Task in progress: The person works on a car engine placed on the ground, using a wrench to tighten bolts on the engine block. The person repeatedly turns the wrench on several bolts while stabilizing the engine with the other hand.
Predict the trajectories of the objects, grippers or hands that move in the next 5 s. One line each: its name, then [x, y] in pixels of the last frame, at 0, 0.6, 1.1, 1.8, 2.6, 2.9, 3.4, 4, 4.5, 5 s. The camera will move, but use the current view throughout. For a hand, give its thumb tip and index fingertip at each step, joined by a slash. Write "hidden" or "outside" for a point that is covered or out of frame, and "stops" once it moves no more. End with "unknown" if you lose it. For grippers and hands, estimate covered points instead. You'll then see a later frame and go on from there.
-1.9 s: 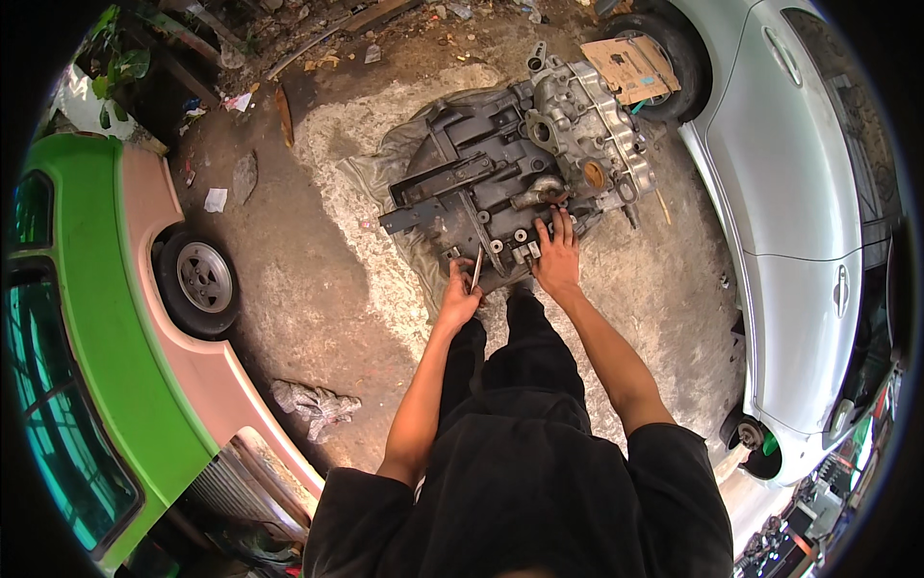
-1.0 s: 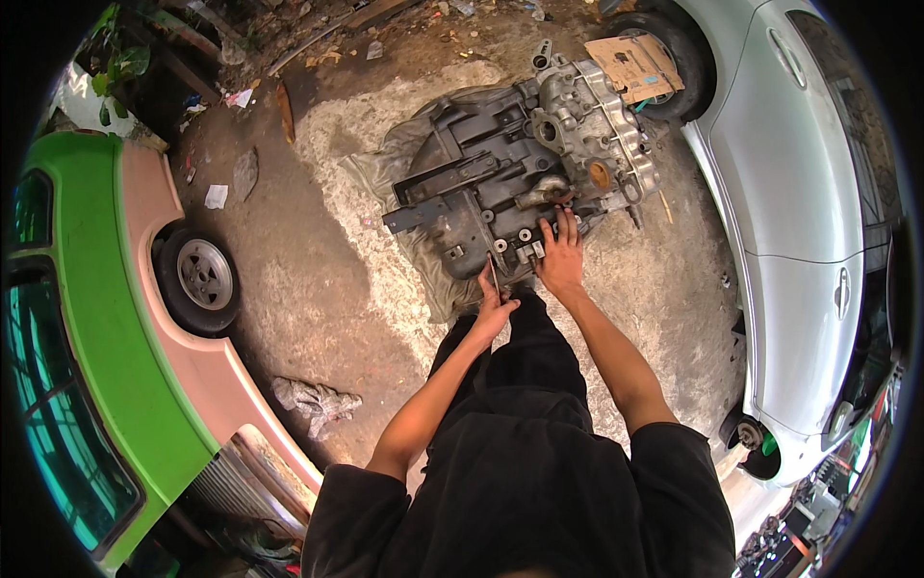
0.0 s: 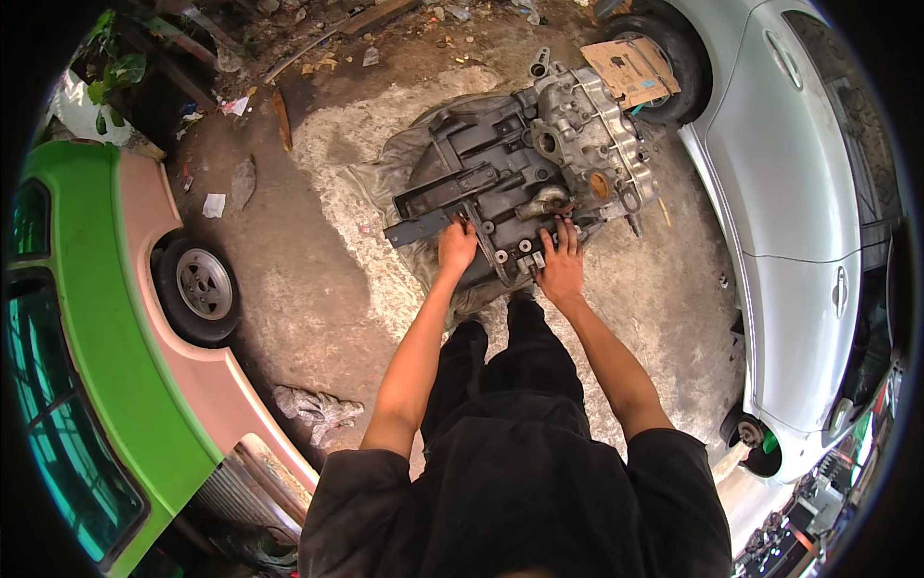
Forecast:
metal wrench: [468, 231] [454, 259] [483, 280] [498, 288] [467, 234] [460, 230] [470, 274] [489, 287] [495, 287] [498, 290]
left hand: [470, 220]/[461, 220] [459, 257]/[455, 261] [486, 296]/[474, 267] [514, 310]/[493, 266] [468, 229]/[465, 232] [465, 227]/[454, 224] [465, 278]/[460, 281] [502, 308]/[487, 264] [513, 307]/[490, 263] [517, 314]/[492, 265]

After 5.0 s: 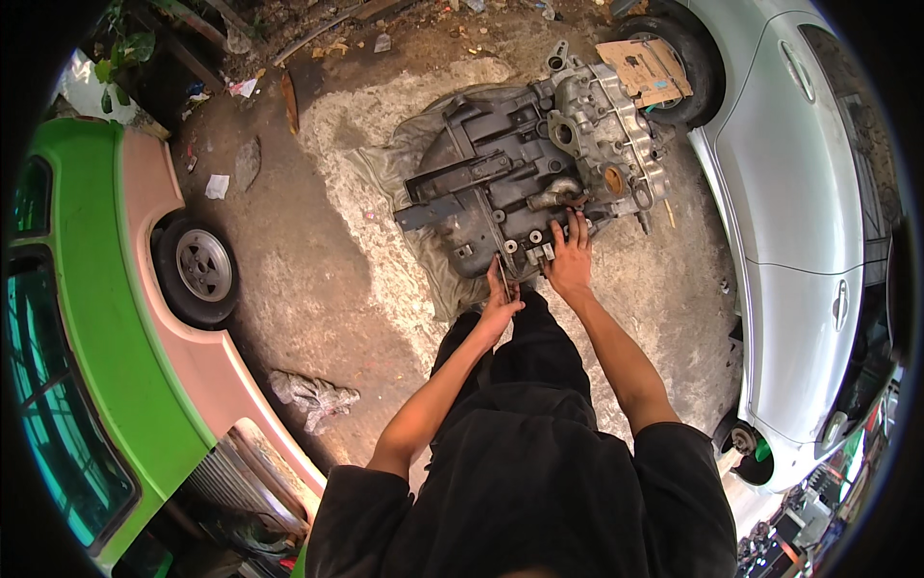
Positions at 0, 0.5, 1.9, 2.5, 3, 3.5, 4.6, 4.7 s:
metal wrench: [504, 280] [495, 271] [475, 257] [490, 270] [494, 273] [503, 278] [474, 220] [471, 219]
left hand: [522, 306]/[499, 255] [503, 285]/[496, 257] [462, 266]/[460, 267] [496, 299]/[492, 247] [503, 308]/[492, 252] [515, 305]/[496, 256] [475, 211]/[466, 219] [473, 209]/[464, 217]

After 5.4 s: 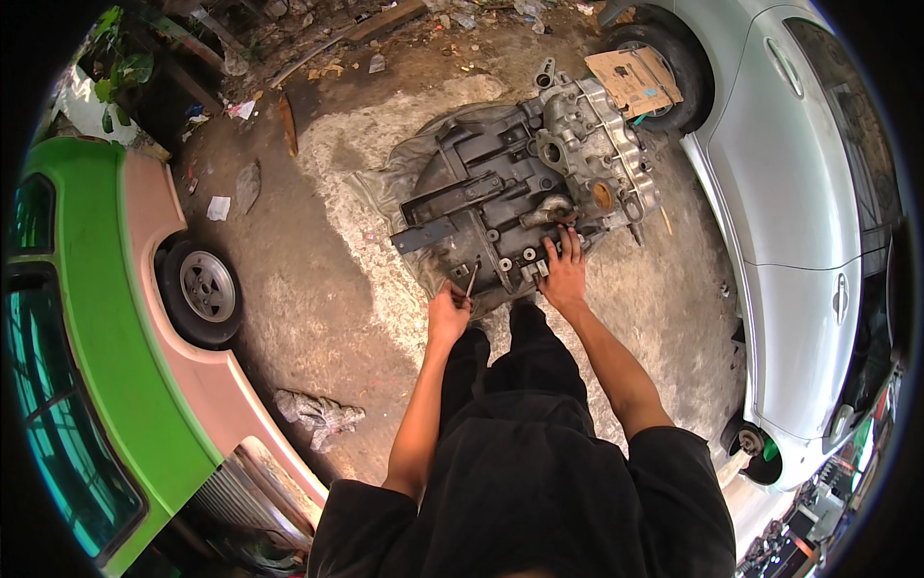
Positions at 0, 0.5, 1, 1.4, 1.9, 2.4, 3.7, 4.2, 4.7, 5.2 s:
metal wrench: [472, 280] [484, 284] [493, 292] [498, 292] [500, 294] [465, 244] [473, 278] [486, 293] [492, 305] [488, 301]
left hand: [465, 295]/[459, 293] [491, 309]/[484, 266] [509, 320]/[489, 271] [517, 314]/[490, 267] [511, 315]/[491, 271] [472, 239]/[470, 238] [474, 294]/[467, 276] [499, 314]/[483, 274] [495, 325]/[490, 298] [491, 318]/[486, 287]

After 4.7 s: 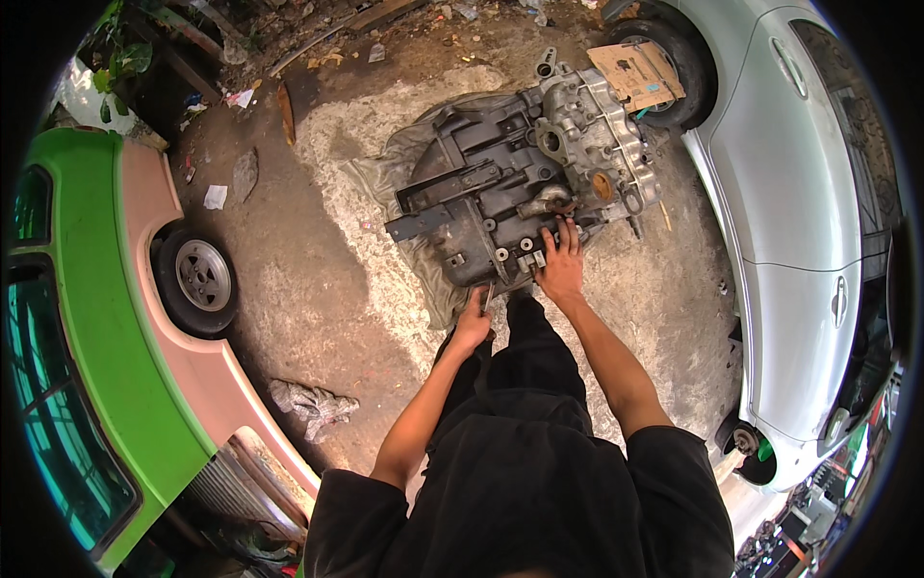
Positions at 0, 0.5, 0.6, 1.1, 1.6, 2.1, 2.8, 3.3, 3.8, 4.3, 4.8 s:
metal wrench: [488, 296] [484, 291] [485, 290] [483, 283] [494, 284] [495, 285] [497, 284] [461, 237] [455, 245] [472, 282] [484, 284]
left hand: [490, 316]/[486, 289] [486, 309]/[482, 278] [487, 308]/[482, 275] [496, 304]/[480, 262] [513, 305]/[485, 262] [516, 306]/[485, 261] [513, 307]/[492, 266] [467, 231]/[466, 232] [449, 233]/[445, 236] [469, 292]/[464, 283] [500, 306]/[483, 261]

